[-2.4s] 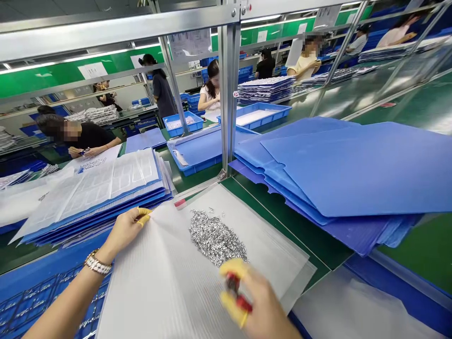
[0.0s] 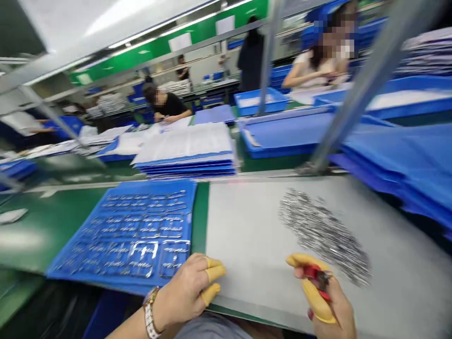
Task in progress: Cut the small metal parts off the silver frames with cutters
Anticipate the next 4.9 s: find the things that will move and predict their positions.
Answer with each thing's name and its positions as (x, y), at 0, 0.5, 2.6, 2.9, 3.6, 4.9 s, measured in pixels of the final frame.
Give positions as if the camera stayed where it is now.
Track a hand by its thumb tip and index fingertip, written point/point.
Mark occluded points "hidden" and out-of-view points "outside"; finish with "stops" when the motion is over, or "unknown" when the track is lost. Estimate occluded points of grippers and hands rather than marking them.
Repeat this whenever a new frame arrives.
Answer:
red-handled cutters: (317, 282) (217, 234) hidden hidden hidden (209, 222)
silver frame with small parts: (174, 258) (174, 258) (168, 236) (185, 223) (202, 216) (201, 215)
left hand: (213, 288)/(228, 270) (170, 279)/(177, 266) (155, 223)/(172, 213) (171, 211)/(186, 201) (190, 201)/(204, 196) (196, 203)/(204, 198)
right hand: (300, 275)/(293, 259) (220, 234)/(218, 228) unknown

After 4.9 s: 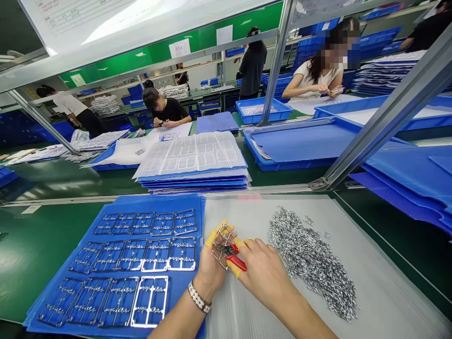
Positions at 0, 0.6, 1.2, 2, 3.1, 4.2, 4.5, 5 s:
red-handled cutters: (234, 255) (242, 254) (240, 244) (246, 252) (240, 263) (257, 239) (249, 259) (242, 260)
silver frame with small parts: (224, 246) (226, 247) (224, 248) (225, 248) (223, 244) (242, 261) (237, 235) (226, 250)
left hand: (217, 231)/(224, 223) (218, 230)/(227, 224) (219, 231)/(229, 226) (217, 231)/(228, 226) (213, 229)/(223, 223) (251, 265)/(244, 236) (219, 231)/(216, 217) (218, 227)/(233, 225)
right hand: (236, 257)/(234, 244) (245, 255)/(243, 242) (241, 246)/(244, 239) (249, 255)/(252, 247) (243, 265)/(244, 254) (247, 240)/(247, 239) (245, 257)/(239, 248) (240, 264)/(239, 249)

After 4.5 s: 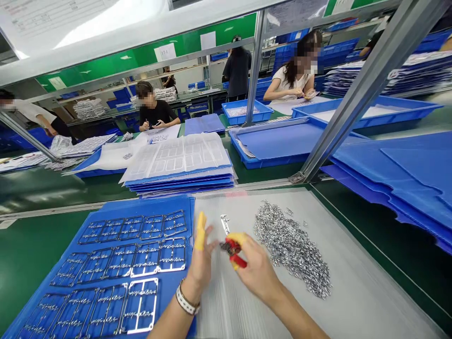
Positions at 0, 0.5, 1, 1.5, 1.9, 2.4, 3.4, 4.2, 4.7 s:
red-handled cutters: (234, 251) (229, 254) (225, 252) (225, 253) (224, 253) (230, 242) (237, 251) (232, 258) (229, 260)
silver frame with small parts: (224, 231) (214, 246) (214, 245) (214, 246) (213, 246) (216, 248) (216, 247) stops
left hand: (206, 228)/(204, 215) (206, 224)/(220, 221) (208, 227)/(219, 224) (210, 228)/(218, 224) (211, 229)/(218, 223) (211, 230)/(221, 225) (208, 229)/(219, 224) (205, 228)/(214, 221) (205, 228)/(214, 223)
right hand: (230, 250)/(224, 242) (227, 258)/(227, 244) (223, 255)/(225, 240) (224, 255)/(225, 239) (229, 256)/(226, 239) (232, 243)/(234, 236) (240, 252)/(242, 246) (235, 262)/(235, 252) (236, 265)/(233, 258)

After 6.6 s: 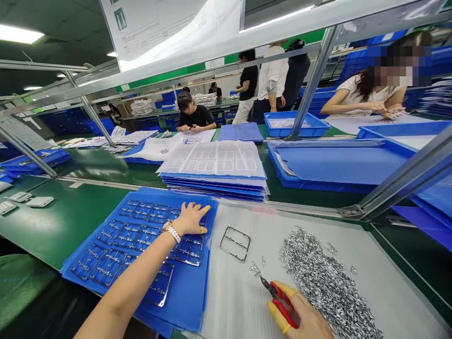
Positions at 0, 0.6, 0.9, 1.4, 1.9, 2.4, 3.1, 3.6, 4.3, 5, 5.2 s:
red-handled cutters: (280, 299) (272, 285) (263, 274) (249, 265) (248, 264) (246, 263) (257, 259) (256, 259) (263, 269) (258, 268) (250, 273)
silver frame with small parts: (196, 216) (223, 233) (237, 249) (240, 256) (238, 255) (239, 255) (242, 259) (241, 259) (239, 255) (238, 253) (237, 251)
left hand: (212, 231)/(212, 207) (197, 209)/(222, 206) (228, 231)/(240, 226) (234, 236)/(249, 237) (236, 238)/(245, 237) (237, 241)/(245, 238) (236, 239)/(249, 241) (236, 239)/(249, 239) (230, 234)/(246, 237) (229, 234)/(242, 233) (227, 233)/(240, 232)
right hand: (273, 300)/(271, 285) (269, 291)/(267, 266) (261, 275)/(260, 257) (251, 267)/(249, 254) (248, 267)/(247, 252) (250, 269)/(250, 258) (258, 261)/(260, 252) (256, 261)/(260, 251) (266, 273)/(267, 262) (263, 273)/(264, 266) (254, 277)/(255, 268)

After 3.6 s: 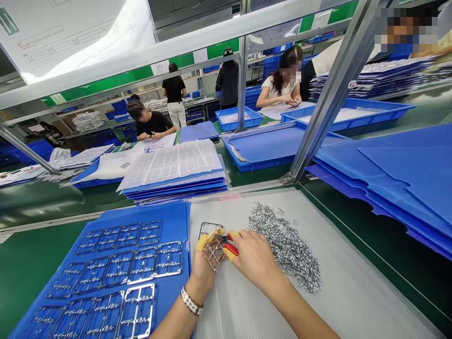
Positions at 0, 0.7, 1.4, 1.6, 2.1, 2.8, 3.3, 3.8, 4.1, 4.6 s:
red-handled cutters: (229, 244) (236, 250) (232, 252) (226, 259) (223, 261) (240, 236) (213, 288) (221, 252) stops
silver frame with small parts: (214, 250) (212, 247) (210, 246) (209, 245) (210, 246) (224, 252) (216, 250) (211, 250) stops
left hand: (208, 233)/(219, 229) (202, 231)/(216, 228) (201, 231)/(213, 225) (199, 231)/(211, 225) (200, 231)/(211, 225) (231, 260)/(223, 229) (201, 225)/(216, 224) (199, 228)/(215, 224) stops
right hand: (229, 246)/(231, 235) (238, 253)/(238, 243) (236, 254)/(236, 248) (229, 262)/(230, 252) (227, 262)/(226, 253) (229, 238)/(230, 231) (222, 282)/(209, 269) (219, 255)/(221, 247) stops

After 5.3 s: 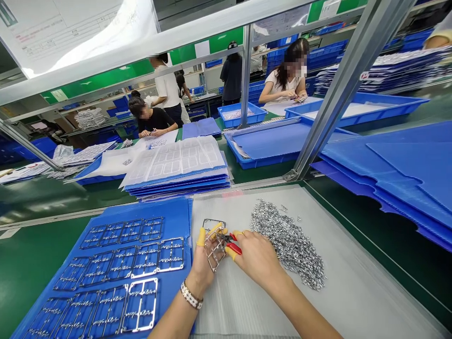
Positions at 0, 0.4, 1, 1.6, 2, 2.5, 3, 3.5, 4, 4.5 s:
red-handled cutters: (232, 243) (231, 243) (234, 252) (228, 258) (226, 259) (259, 253) (258, 252) (243, 254) (238, 257) (221, 251)
silver frame with small parts: (216, 249) (216, 248) (215, 247) (212, 243) (212, 244) (231, 250) (213, 232) stops
silver frame with small parts: (171, 254) (171, 254) (171, 254) (171, 254) (171, 254) (171, 254) (171, 254) (171, 253) (209, 241) (212, 244)
left hand: (204, 227)/(223, 226) (205, 228)/(221, 227) (202, 227)/(219, 226) (197, 225)/(215, 223) (198, 227)/(214, 223) (242, 257)/(236, 228) (229, 242)/(222, 217) (183, 265)/(182, 230) (193, 221)/(211, 217) (205, 226)/(219, 224)
right hand: (231, 244)/(236, 239) (234, 245)/(237, 241) (235, 254)/(239, 248) (230, 261)/(232, 255) (229, 261)/(231, 258) (254, 253)/(254, 242) (252, 253)/(253, 243) (242, 258)/(237, 241) (236, 260)/(232, 243) (221, 251)/(220, 239)

